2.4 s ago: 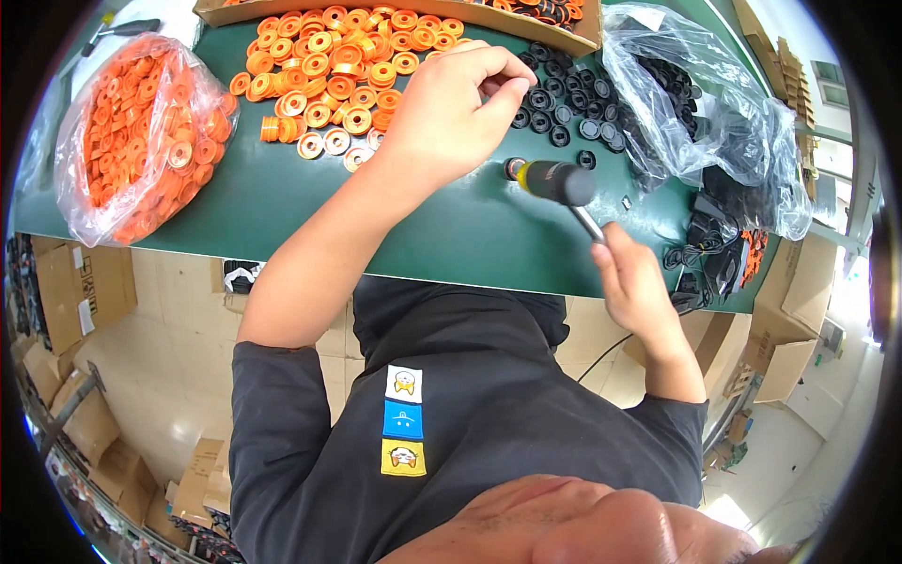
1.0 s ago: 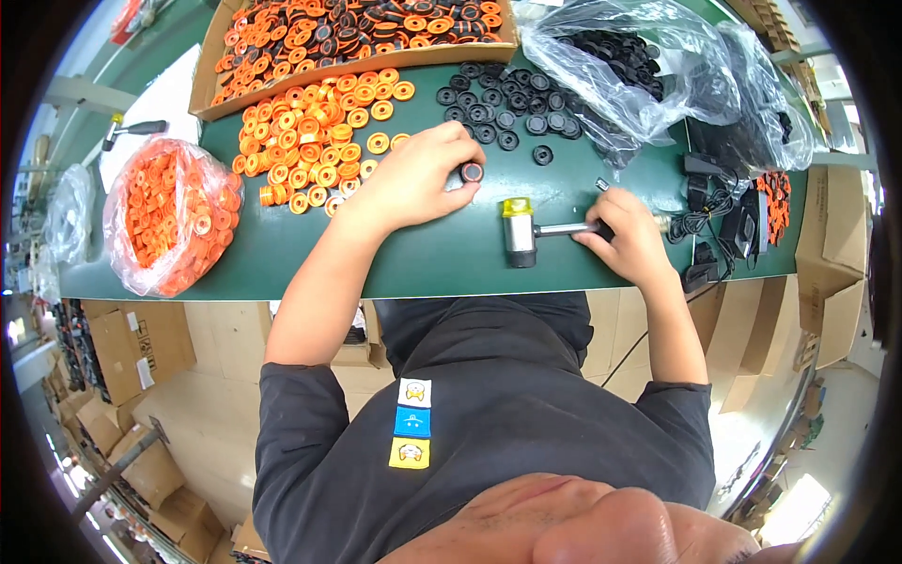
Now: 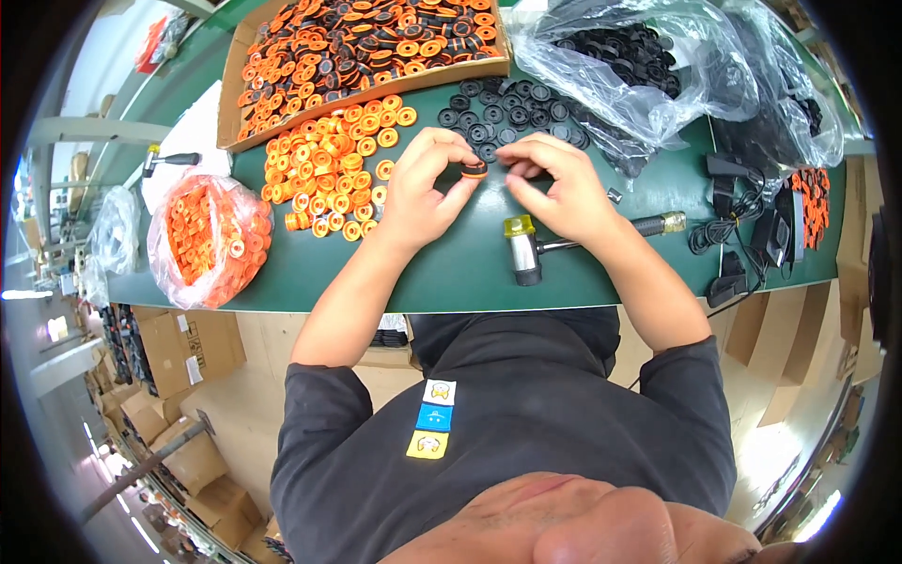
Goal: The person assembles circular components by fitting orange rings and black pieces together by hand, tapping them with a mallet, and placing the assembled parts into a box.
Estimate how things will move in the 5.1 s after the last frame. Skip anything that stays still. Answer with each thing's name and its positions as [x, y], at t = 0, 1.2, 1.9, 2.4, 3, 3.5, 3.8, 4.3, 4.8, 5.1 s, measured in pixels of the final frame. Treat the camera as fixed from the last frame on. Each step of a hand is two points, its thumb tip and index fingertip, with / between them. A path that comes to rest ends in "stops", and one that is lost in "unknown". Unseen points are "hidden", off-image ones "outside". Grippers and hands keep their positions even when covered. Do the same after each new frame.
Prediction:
black round cap: [541, 172] [525, 161] [502, 157] [501, 160] [502, 162] [500, 163] [500, 164] [496, 158] [495, 164] [496, 166]
left hand: [475, 174]/[471, 159] [449, 126]/[450, 112] [492, 166]/[499, 142] [491, 171]/[496, 148] [491, 175]/[497, 148] [487, 175]/[495, 149] [485, 176]/[492, 150] [488, 167]/[491, 139] [485, 171]/[492, 153] [488, 170]/[494, 156]
right hand: [512, 183]/[502, 160] [530, 170]/[522, 152] [512, 174]/[505, 151] [510, 178]/[506, 152] [507, 180]/[500, 147] [504, 182]/[496, 150] [499, 183]/[497, 154] [499, 176]/[500, 142] [498, 180]/[498, 161] [500, 179]/[499, 166]

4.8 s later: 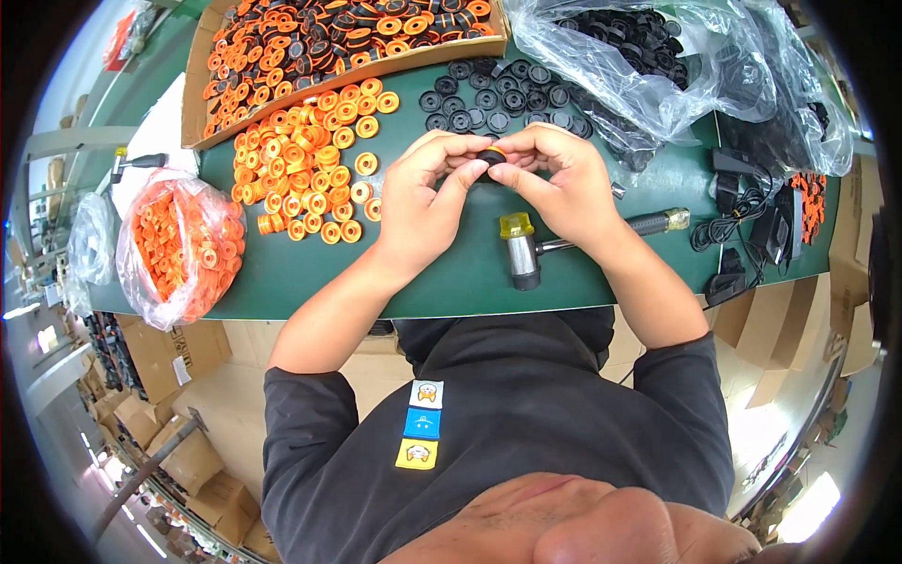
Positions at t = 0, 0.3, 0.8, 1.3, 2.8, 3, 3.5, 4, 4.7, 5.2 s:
mallet with yellow and black head: [545, 245] [545, 245] [545, 245] [570, 242] [563, 218] [558, 216] [583, 186] [577, 209] [549, 224] [549, 224]
orange ring: [492, 152] [493, 158] [481, 198] [475, 220] [475, 220] [475, 220] [475, 220] [448, 127] hidden hidden
black round cap: [492, 158] [493, 161] [483, 196] [475, 218] [475, 218] [475, 218] [475, 218] [449, 126] hidden hidden
orange ring: hidden hidden hidden hidden hidden hidden hidden hidden [394, 96] [413, 101]
left hand: [478, 163]/[486, 143] [482, 163]/[489, 146] [483, 185]/[490, 175] [472, 154]/[473, 145] [441, 133]/[440, 127] [443, 130]/[441, 126] [486, 209]/[483, 186] [452, 131]/[456, 108] [390, 100]/[396, 84] [406, 90]/[414, 83]
right hand: [493, 173]/[493, 151] [495, 172]/[494, 156] [557, 138]/[549, 125] [626, 240]/[622, 228] [593, 254]/[601, 245] [598, 249]/[605, 240] [609, 224]/[618, 215] [608, 223]/[631, 208] [538, 195]/[542, 171] [513, 160]/[518, 142]

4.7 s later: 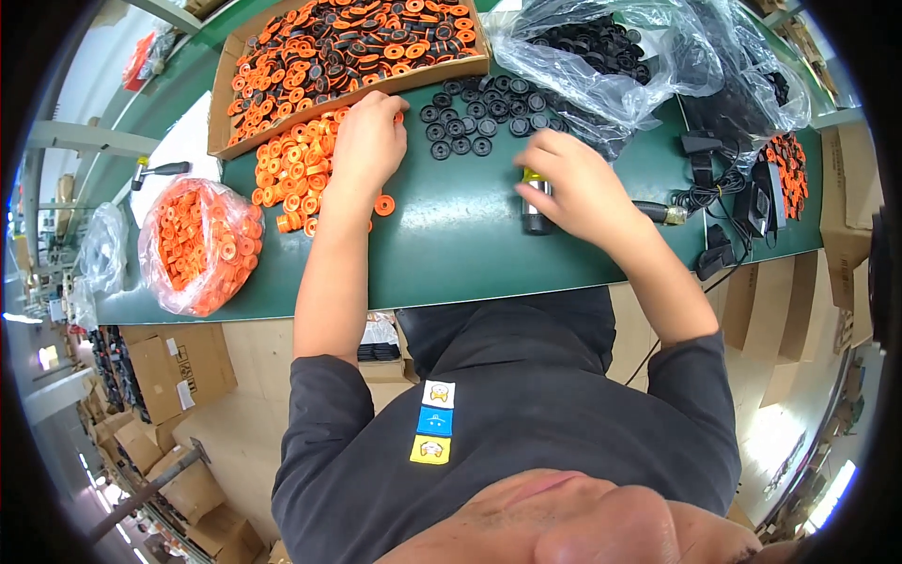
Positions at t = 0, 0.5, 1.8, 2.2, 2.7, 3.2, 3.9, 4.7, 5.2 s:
orange ring: [397, 117] [408, 110] [467, 128] [473, 126] [476, 125] [476, 126] [475, 122] [466, 137] [480, 194]
black round cap: hidden [489, 141] [478, 127] [480, 126] [480, 125] [477, 131] [476, 129] [467, 138] [483, 192]
left hand: [395, 120]/[399, 106] [408, 107]/[414, 102] [483, 150]/[488, 123] [480, 151]/[485, 122] [480, 150]/[477, 117] [473, 137]/[477, 117] [473, 145]/[483, 124] [476, 130]/[478, 120] [495, 190]/[497, 183]
right hand: [525, 190]/[526, 168] [500, 162]/[503, 145] [493, 151]/[487, 121] [492, 153]/[481, 119] [489, 154]/[478, 122] [487, 157]/[475, 122] [488, 152]/[483, 132] [497, 129]/[482, 127] [613, 213]/[602, 191]

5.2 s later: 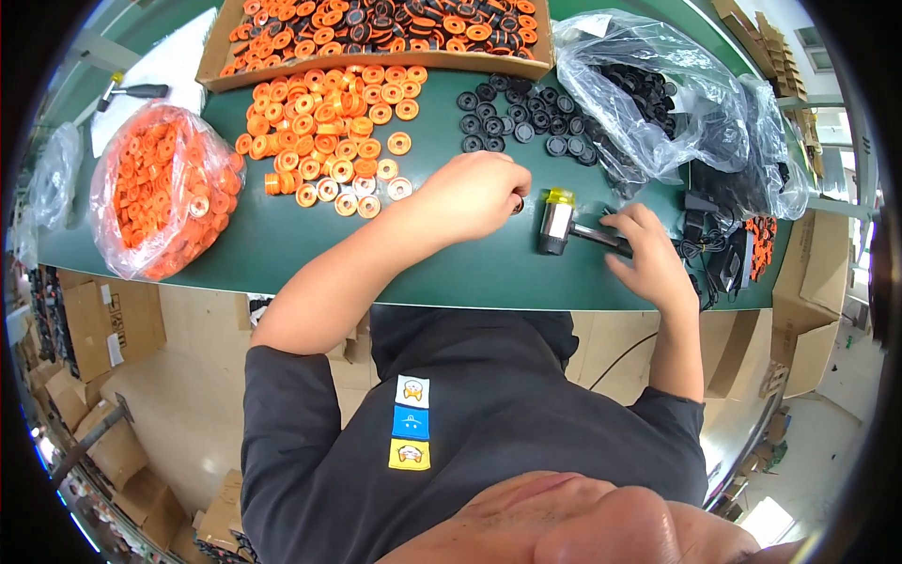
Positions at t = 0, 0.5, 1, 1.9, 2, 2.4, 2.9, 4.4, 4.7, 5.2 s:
mallet with yellow and black head: [579, 230] [567, 235] [558, 223] [548, 219] [551, 222] [528, 219] [537, 226] [577, 223] [595, 212] [595, 212]
orange ring: [516, 203] [502, 206] [502, 206] [502, 206] [502, 206] [502, 206] [502, 206] [502, 206] [520, 181] [545, 183]
black round cap: [517, 202] [503, 204] [503, 204] [503, 204] [503, 204] [503, 204] [503, 204] [503, 204] [520, 179] [547, 178]
left hand: [513, 197]/[515, 189] [517, 147]/[519, 137] [519, 143]/[519, 125] [511, 124]/[510, 102] [511, 122]/[509, 101] [507, 119]/[505, 96] [508, 119]/[504, 99] [482, 212]/[503, 185] [510, 199]/[524, 178] [534, 189]/[548, 163]
right hand: [615, 246]/[611, 223] [635, 264]/[640, 249] [611, 267]/[614, 260] [597, 264]/[601, 260] [596, 266]/[601, 261] [583, 263]/[594, 262] [587, 270]/[594, 267] [612, 249]/[622, 232] [566, 222]/[571, 191] [547, 188]/[554, 169]

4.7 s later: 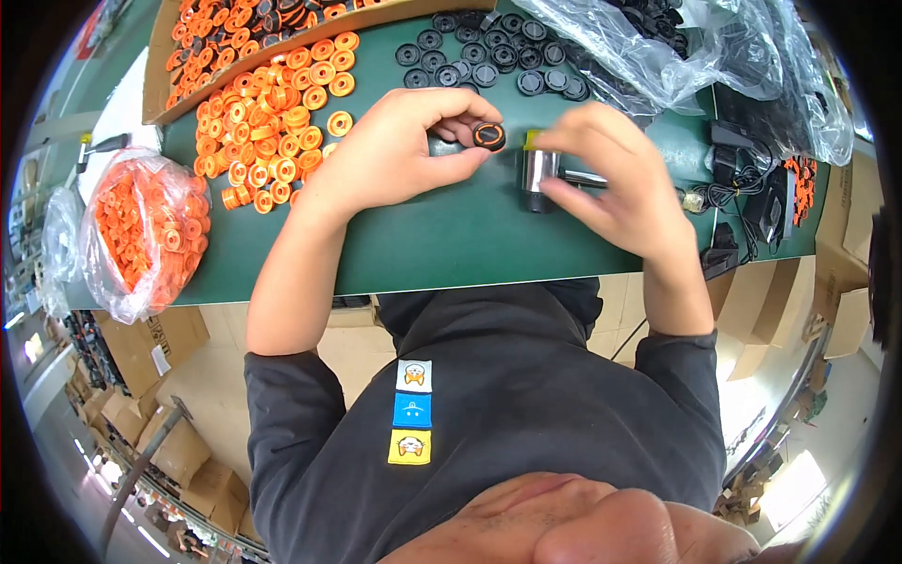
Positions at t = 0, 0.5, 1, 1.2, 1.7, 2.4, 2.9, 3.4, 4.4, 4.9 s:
mallet with yellow and black head: [568, 176] [568, 176] [568, 176] [568, 176] [578, 183] [565, 181] [602, 158] [613, 180] [650, 184] [650, 184]
orange ring: [489, 137] [515, 137] [512, 141] [491, 155] [493, 156] [495, 154] [494, 158] [478, 104] hidden hidden
black round cap: [488, 134] [515, 130] [513, 133] [492, 152] [496, 155] [498, 154] [495, 158] [477, 102] hidden hidden
left hand: [480, 160]/[494, 132] [500, 146]/[510, 112] [503, 148]/[516, 121] [482, 166]/[493, 149] [479, 164]/[491, 141] [485, 161]/[505, 121] [481, 166]/[512, 117] [475, 116]/[487, 80] [371, 78]/[385, 52] [442, 58]/[456, 40]
right hand: [554, 179]/[551, 141] [522, 141]/[523, 116] [532, 151]/[535, 122] [608, 182]/[609, 154] [628, 224]/[632, 220] [616, 226]/[622, 223] [635, 216]/[635, 215] [650, 185]/[661, 166] [483, 112]/[477, 83] [498, 104]/[487, 79]

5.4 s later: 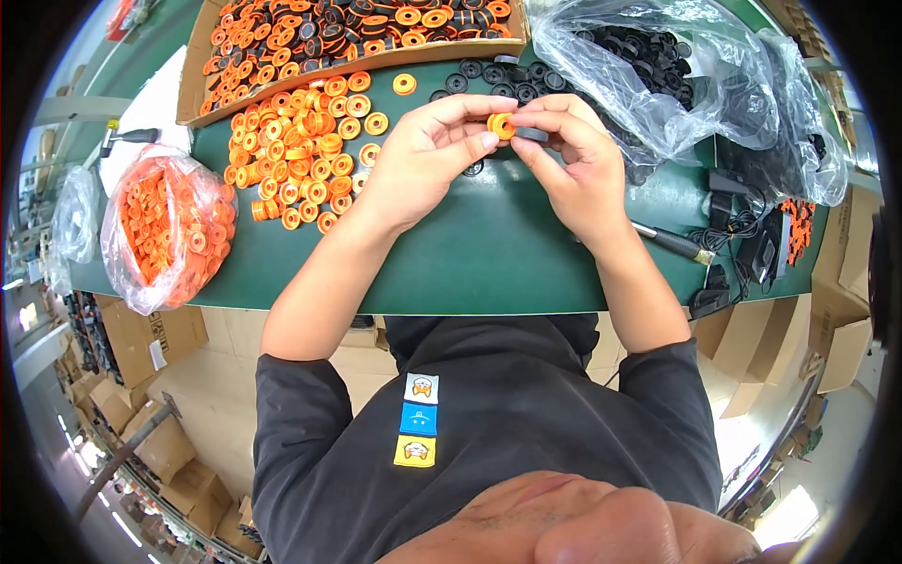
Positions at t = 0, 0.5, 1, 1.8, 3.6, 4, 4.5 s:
orange ring: [500, 127] [498, 126] [497, 126] [499, 132] [513, 127] [516, 165] [516, 209]
black round cap: [531, 134] [523, 125] [514, 126] [506, 131] [511, 134] [513, 162] [517, 208]
left hand: [496, 133]/[509, 104] [497, 134]/[510, 105] [495, 135]/[505, 106] [487, 137]/[501, 107] [488, 139]/[499, 119] [505, 156]/[511, 145] [513, 180]/[513, 174]
right hand: [517, 140]/[515, 112] [521, 135]/[516, 99] [512, 146]/[509, 104] [507, 152]/[508, 109] [506, 149]/[502, 125] [559, 136]/[556, 101] [666, 252]/[665, 231]

